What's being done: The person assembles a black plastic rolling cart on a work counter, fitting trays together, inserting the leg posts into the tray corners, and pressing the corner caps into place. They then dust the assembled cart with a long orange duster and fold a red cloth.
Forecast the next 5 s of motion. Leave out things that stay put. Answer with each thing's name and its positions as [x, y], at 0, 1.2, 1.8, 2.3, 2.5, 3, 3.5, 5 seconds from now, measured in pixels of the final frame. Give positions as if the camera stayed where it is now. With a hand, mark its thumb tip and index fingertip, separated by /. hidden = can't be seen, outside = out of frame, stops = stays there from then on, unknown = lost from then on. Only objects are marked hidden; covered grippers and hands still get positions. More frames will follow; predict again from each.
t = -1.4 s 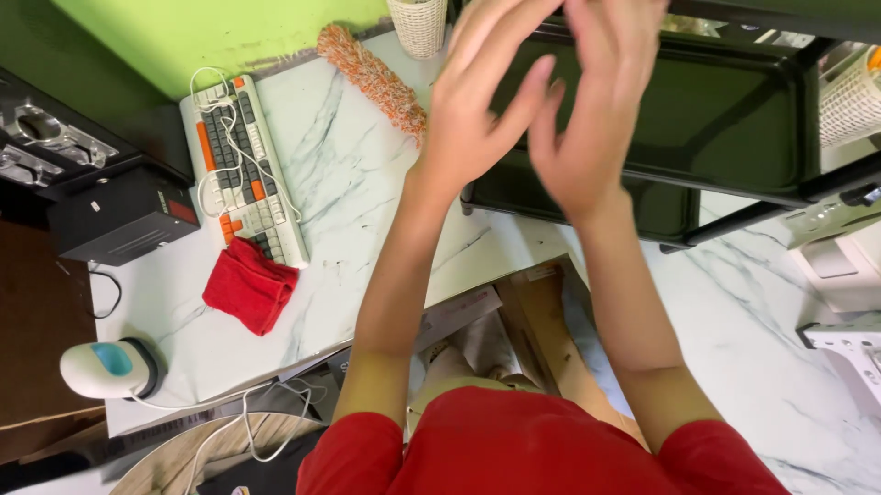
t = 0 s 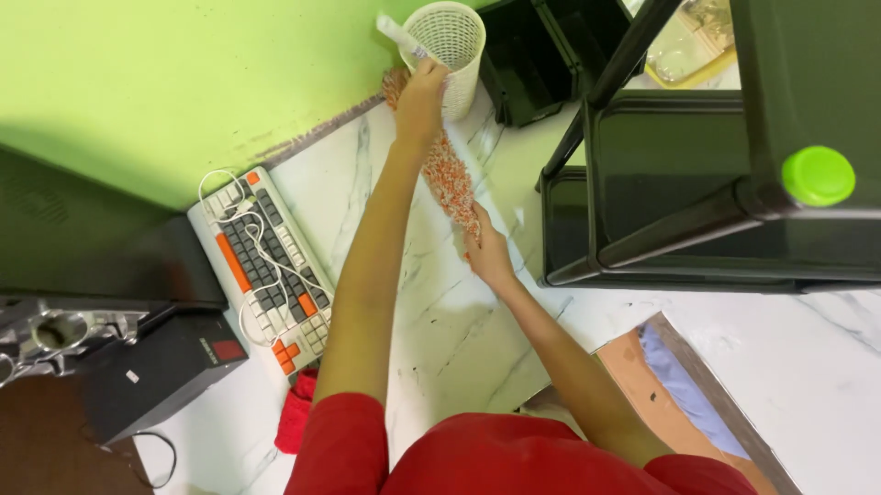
orange fluffy duster: [443, 168] [377, 232] [417, 338] [459, 262] [416, 335] [458, 266] [455, 219] [342, 388]
cream mesh basket with a tube inside: [446, 58] [264, 219] [347, 231] [389, 235] [414, 237] [388, 245] [321, 246] outside
left hand: [444, 86]/[450, 71] [287, 254]/[281, 241] [348, 250]/[342, 234] [389, 259]/[390, 245] [415, 266]/[416, 250] [393, 278]/[391, 265] [338, 293]/[335, 283] outside
right hand: [467, 233]/[476, 202] [429, 271]/[417, 248] [511, 358]/[493, 336] [484, 322]/[482, 292] [493, 357]/[473, 334] [491, 312]/[485, 279] [475, 278]/[470, 248] [410, 412]/[396, 380]

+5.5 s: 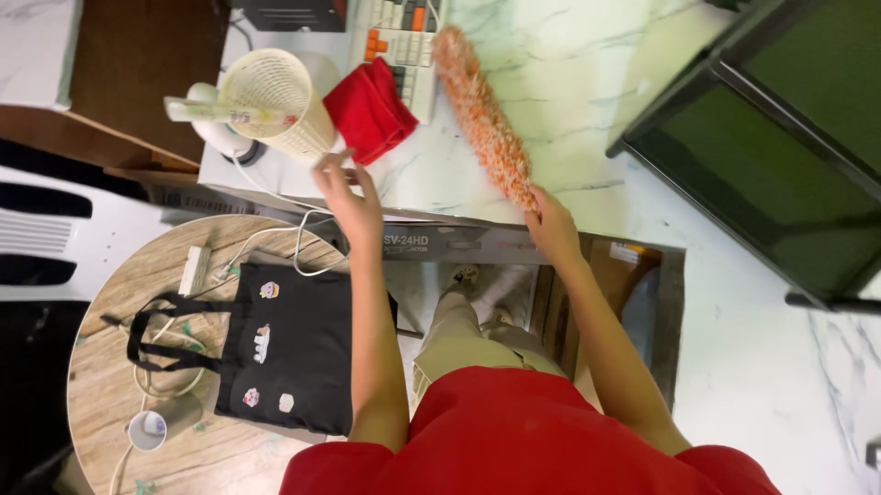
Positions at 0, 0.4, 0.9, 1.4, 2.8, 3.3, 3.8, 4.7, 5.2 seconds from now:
orange fluffy duster: [487, 127] [551, 201] [649, 224] [708, 264] [719, 305] stops
black plastic tiered cart: [778, 144] [778, 144] [778, 144] [778, 144] [705, 36] [618, 36] outside outside outside
left hand: [359, 169]/[349, 151] [495, 187]/[503, 177] [618, 206]/[629, 201] [680, 192]/[686, 189] [611, 110]/[606, 106] [542, 112]/[538, 102] [537, 76]/[534, 72] outside [602, 12]/[606, 16]
right hand: [532, 209]/[534, 184] [615, 266]/[609, 245] [711, 307]/[711, 283] [775, 318]/[801, 297] [705, 136]/[700, 130] [635, 128]/[631, 123] [632, 85]/[624, 79] outside/[632, 20] [733, 77]/[726, 66]

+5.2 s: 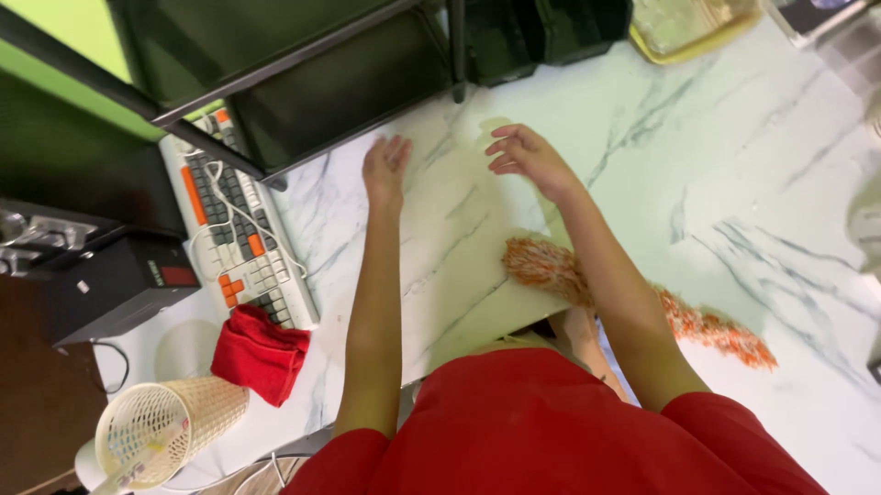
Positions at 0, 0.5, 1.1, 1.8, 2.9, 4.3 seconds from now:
orange fluffy duster: [661, 309] [623, 311] [602, 198] [550, 208] [590, 81] [807, 181]
black two-compartment bin: [544, 34] [544, 34] [544, 34] [526, 0] outside [541, 44]
left hand: [380, 143]/[388, 139] [557, 187]/[564, 187] [565, 81]/[573, 76] [529, 33]/[556, 54] [537, 22]/[547, 32] [574, 159]/[582, 158]
right hand: [505, 146]/[495, 136] [646, 345]/[645, 281] [616, 230]/[626, 215] [608, 233]/[601, 195] [598, 109]/[605, 110] [804, 241]/[821, 222]

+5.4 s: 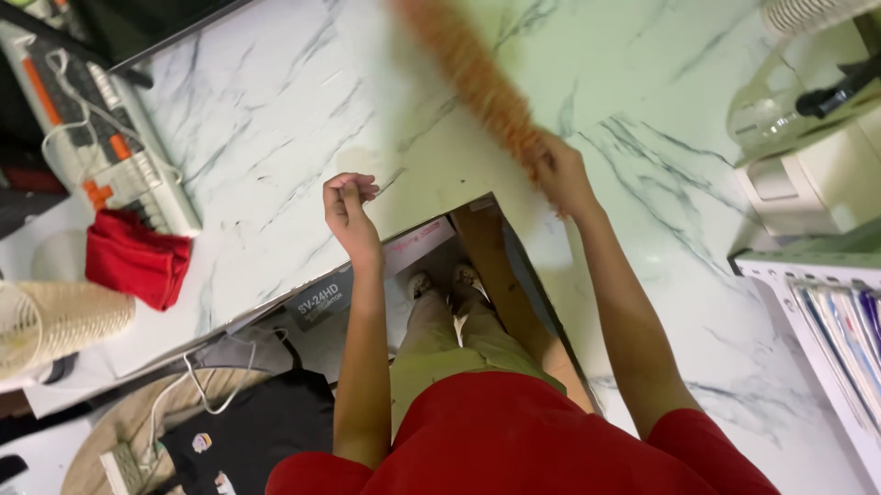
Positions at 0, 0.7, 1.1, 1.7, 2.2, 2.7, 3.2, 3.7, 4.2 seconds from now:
orange fluffy duster: [485, 89] [330, 165] [318, 300] [327, 139] [353, 119] [350, 141] [403, 150] [449, 146] [449, 146]
red cloth: [138, 257] [138, 257] [138, 257] [138, 257] [140, 245] [192, 231] [227, 222] [287, 195] [287, 195]
left hand: [347, 182]/[355, 179] [188, 343]/[193, 336] [146, 376]/[150, 369] [204, 288]/[207, 279] [198, 242]/[159, 229] [142, 281]/[129, 275] [169, 276]/[154, 267] [174, 288]/[127, 283] [97, 368]/[75, 370]
right hand: [530, 162]/[525, 152] [364, 207]/[356, 193] [349, 296]/[341, 288] [375, 169]/[366, 152] [396, 100]/[367, 91] [361, 154]/[323, 127] [357, 193]/[328, 183] [312, 235]/[258, 210] [196, 334]/[121, 334]

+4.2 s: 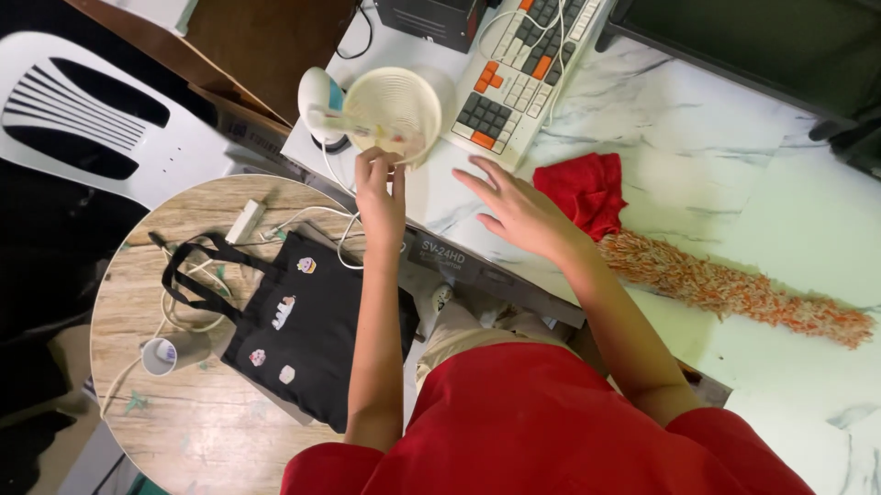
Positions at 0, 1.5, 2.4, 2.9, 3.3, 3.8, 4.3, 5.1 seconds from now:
cream mesh basket with a tube inside: [391, 118] outside outside outside outside hidden hidden hidden
red cloth: [584, 193] [584, 193] [584, 193] [562, 202] [553, 227] [475, 259] [389, 319] [409, 316]
left hand: [404, 168]/[398, 156] outside outside [622, 230]/[624, 206] [547, 251]/[526, 217] [431, 264]/[445, 248] [388, 326]/[377, 314] [387, 324]/[379, 311]
right hand: [483, 221]/[461, 172] outside outside [622, 258]/[634, 214] [560, 246]/[562, 222] [505, 277]/[490, 268] [393, 322]/[377, 300] [386, 319]/[395, 309]

